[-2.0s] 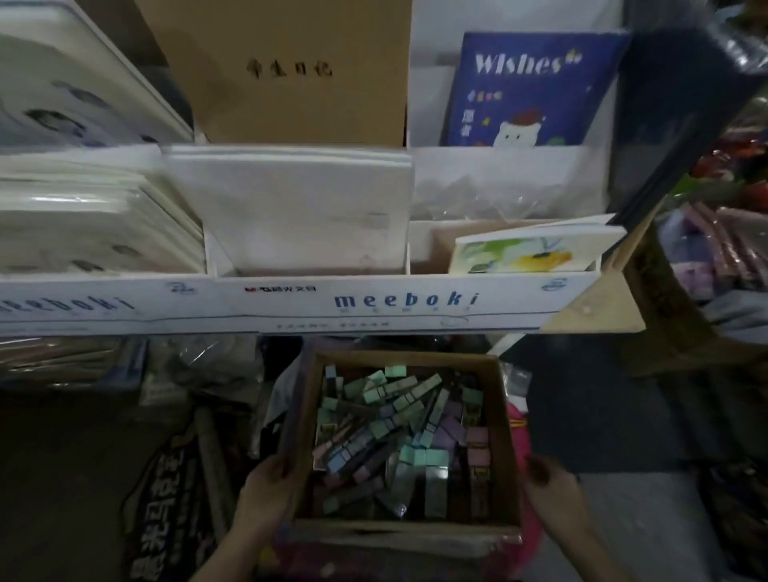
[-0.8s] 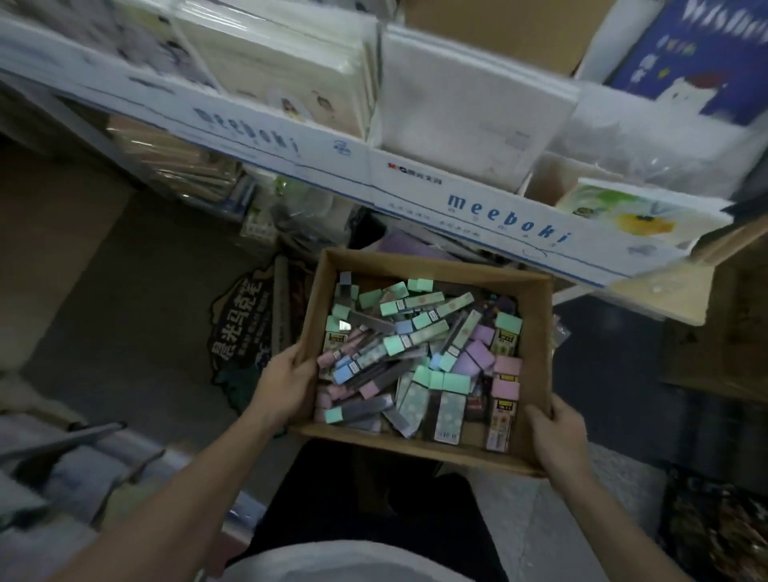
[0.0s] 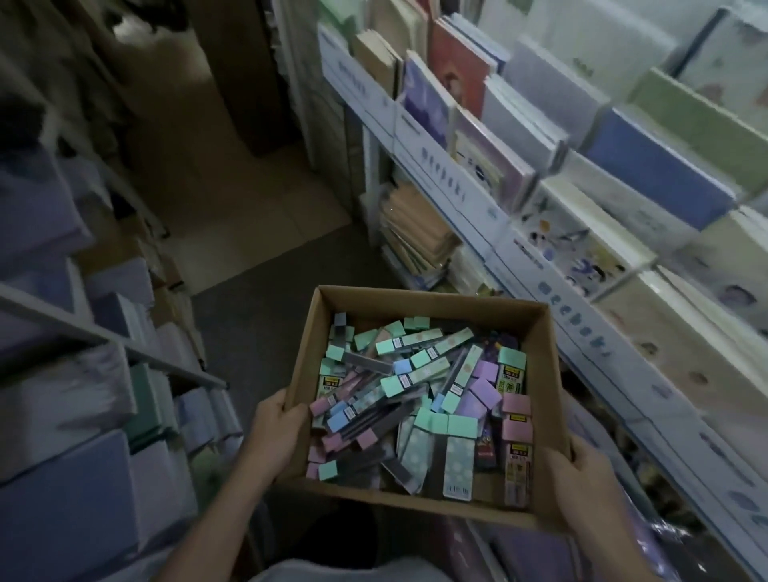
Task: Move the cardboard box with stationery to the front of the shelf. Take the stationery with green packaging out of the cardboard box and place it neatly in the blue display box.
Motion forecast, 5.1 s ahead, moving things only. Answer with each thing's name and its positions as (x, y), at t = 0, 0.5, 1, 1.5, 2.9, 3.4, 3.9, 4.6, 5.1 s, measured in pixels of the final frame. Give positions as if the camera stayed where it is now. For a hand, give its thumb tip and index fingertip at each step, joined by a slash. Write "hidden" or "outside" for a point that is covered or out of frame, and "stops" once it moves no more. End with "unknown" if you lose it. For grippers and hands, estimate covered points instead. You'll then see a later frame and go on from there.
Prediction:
open cardboard box of stationery: (422, 406) (321, 252) (245, 113) (171, 26) outside outside outside outside outside
left hand: (313, 401)/(316, 400) (219, 277)/(227, 271) (159, 132)/(167, 129) (91, 38)/(95, 31) outside outside outside outside outside
right hand: (540, 452)/(533, 452) (421, 251)/(413, 250) (332, 100)/(327, 103) (246, 15)/(241, 15) outside unknown

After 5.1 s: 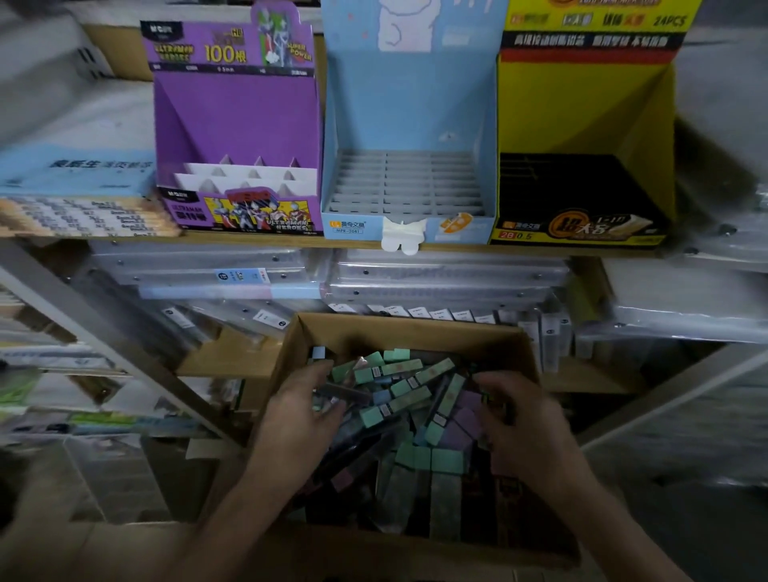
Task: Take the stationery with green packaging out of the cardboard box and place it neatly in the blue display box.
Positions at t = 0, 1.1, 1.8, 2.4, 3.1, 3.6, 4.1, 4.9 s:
green pencil lead case: hidden hidden hidden hidden (419, 352) (401, 359) (416, 355) (377, 74)
green pencil lead case: hidden hidden hidden hidden (392, 351) (375, 336) (327, 323) (263, 192)
green pencil lead case: hidden hidden hidden hidden (349, 342) (344, 322) (278, 275) (232, 150)
left hand: (342, 400)/(336, 359) (354, 376)/(363, 365) (354, 381)/(363, 352) (369, 380)/(372, 381) (364, 347)/(356, 332) (393, 335)/(392, 324) (331, 292)/(340, 288) (263, 161)/(298, 194)
right hand: (483, 411)/(473, 384) (403, 405)/(402, 362) (408, 395)/(412, 378) (413, 393)/(401, 359) (406, 366)/(398, 350) (384, 369)/(368, 340) (413, 325)/(400, 320) (382, 69)/(398, 60)

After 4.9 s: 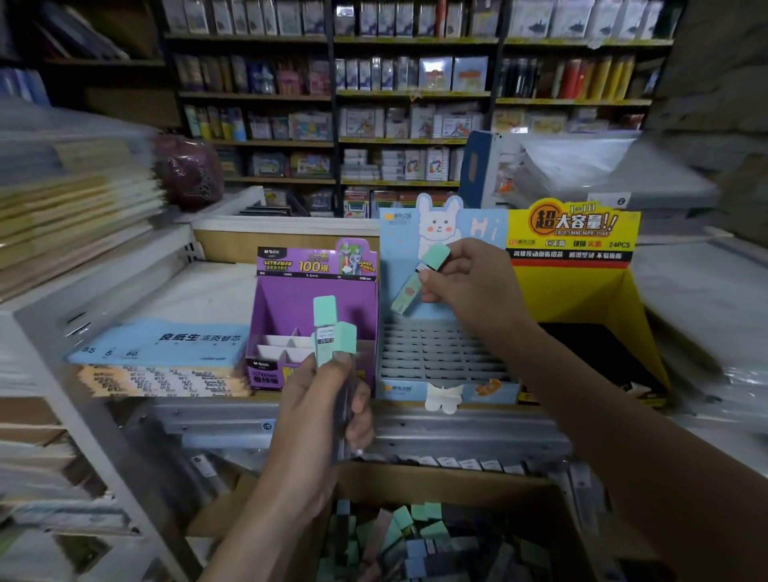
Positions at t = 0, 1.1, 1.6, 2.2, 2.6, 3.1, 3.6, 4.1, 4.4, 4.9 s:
green pencil lead case: (420, 278) (393, 292) stops
green pencil lead case: (344, 372) (356, 375) (370, 373) (414, 368) (424, 342) (435, 276) (417, 284) (411, 292) (410, 292) (415, 271)
green pencil lead case: (325, 342) (319, 338) (333, 335) (383, 330) (394, 334) (358, 334) (351, 338) (354, 338) (358, 339) (394, 333)
green pencil lead case: hidden hidden hidden (369, 337) (374, 345) (340, 344) (332, 342) (336, 338) (339, 341) (373, 343)
left hand: (353, 355)/(365, 369) (354, 347)/(374, 368) (368, 342)/(380, 361) (399, 337)/(419, 354) (406, 345)/(410, 360) (364, 343)/(359, 368) (355, 351)/(356, 371) (356, 341)/(362, 365) (360, 344)/(365, 362) (393, 336)/(404, 345)
right hand: (424, 275)/(435, 269) (398, 282)/(404, 285) (404, 288)/(402, 298) (409, 311)/(425, 341) (433, 306)/(433, 318) (447, 254)/(450, 248) (426, 266)/(427, 257) (415, 273)/(415, 260) (416, 277)/(416, 265) (407, 289)/(404, 292)

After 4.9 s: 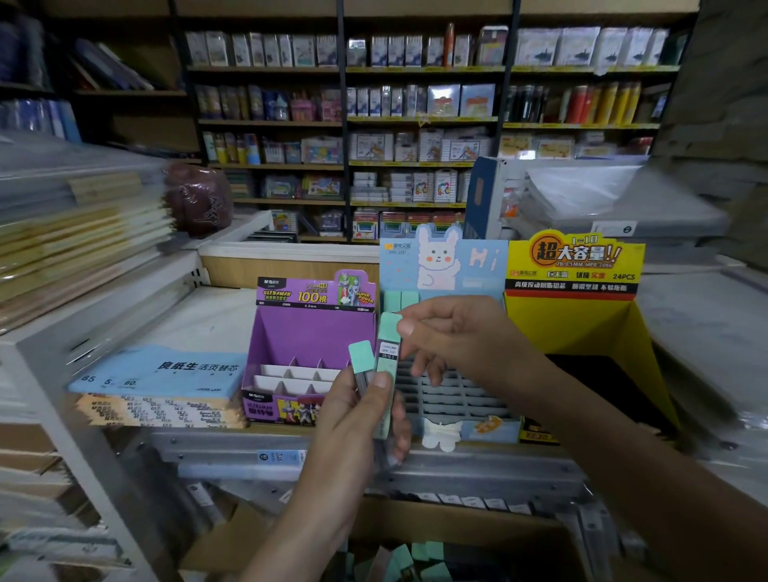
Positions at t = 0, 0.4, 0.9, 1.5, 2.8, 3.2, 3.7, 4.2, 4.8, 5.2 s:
green pencil lead case: (386, 372) (417, 347) (421, 315) (392, 324) (396, 337) stops
green pencil lead case: (366, 380) (373, 392) (338, 360) (322, 363) (407, 302) (406, 310) (407, 320) (407, 327) (409, 327) (410, 321)
left hand: (386, 373)/(398, 382) (385, 361)/(398, 367) (340, 335)/(368, 337) (306, 341)/(340, 329) (416, 287)/(411, 279) (417, 290)/(419, 270) (412, 290)/(420, 279) (415, 298)/(421, 286) (405, 302)/(415, 284) (438, 381)/(434, 378)
right hand: (402, 324)/(400, 326) (428, 311)/(437, 302) (434, 293)/(443, 291) (402, 304)/(410, 302) (557, 391)/(550, 393) (552, 396)/(550, 406) (552, 396)/(550, 404) (552, 396)/(551, 407) (552, 392)/(549, 403) (546, 414)/(541, 416)

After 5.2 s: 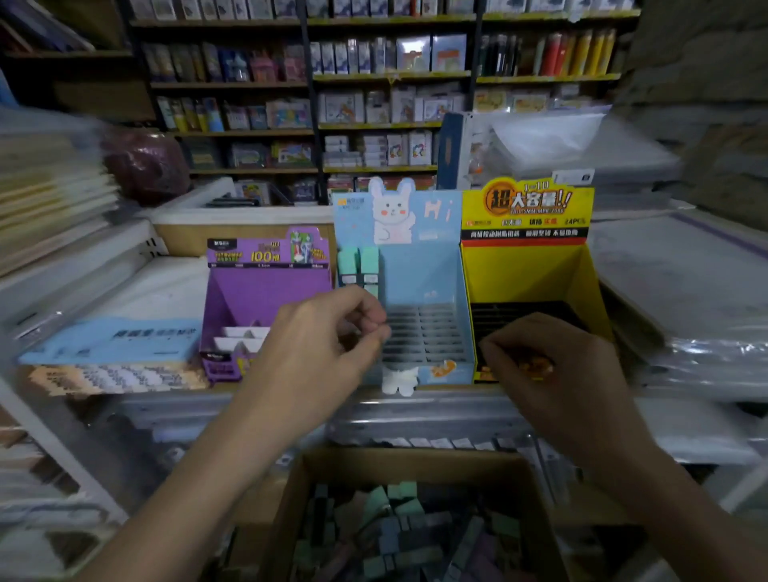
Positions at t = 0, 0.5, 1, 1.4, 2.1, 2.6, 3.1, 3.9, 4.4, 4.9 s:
green pencil lead case: hidden hidden hidden hidden hidden hidden hidden hidden (406, 475) (397, 462)
green pencil lead case: hidden hidden hidden hidden hidden hidden (426, 526) (412, 524) (398, 480) (388, 472)
green pencil lead case: (403, 559) (403, 559) (403, 559) (402, 552) (364, 529) (366, 525) (372, 515) (356, 524) (370, 507) (369, 470)
left hand: (385, 329)/(381, 326) (367, 503)/(369, 498) (388, 575)/(380, 543) (388, 563)/(386, 543) (364, 501)/(363, 512) (363, 531)/(360, 515) (369, 513)/(366, 508) (360, 511)/(369, 514) (379, 508)/(386, 498) (384, 470)/(393, 448)
right hand: (490, 353)/(485, 355) (429, 508)/(422, 510) (467, 564)/(440, 534) (469, 557)/(457, 507) (433, 490)/(434, 494) (427, 516)/(424, 485) (430, 534)/(432, 508) (419, 537)/(416, 512) (400, 500)/(401, 490) (381, 465)/(382, 452)

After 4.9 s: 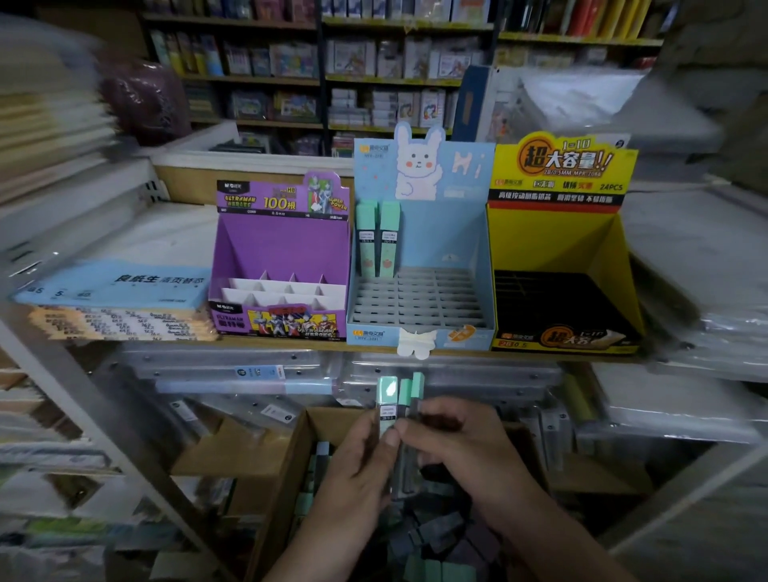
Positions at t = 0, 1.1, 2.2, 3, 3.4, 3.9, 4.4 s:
green pencil lead case: (414, 420) (428, 263) (380, 240) (386, 227) stops
green pencil lead case: (402, 430) (335, 295) (314, 270) (332, 268) (375, 255) (411, 231) (400, 236)
green pencil lead case: (386, 426) (312, 278) (289, 255) (301, 254) (320, 269) (307, 248) (311, 247)
left hand: (398, 427)/(407, 407) (334, 296)/(346, 282) (313, 268)/(324, 261) (332, 267)/(339, 257) (324, 261)/(349, 265) (312, 246)/(333, 242) (318, 250)/(319, 237)
right hand: (396, 422)/(396, 410) (428, 240)/(406, 264) (384, 239)/(389, 239) (378, 240)/(373, 253) (382, 233)/(379, 251) (419, 220)/(418, 229) (408, 230)/(406, 231)

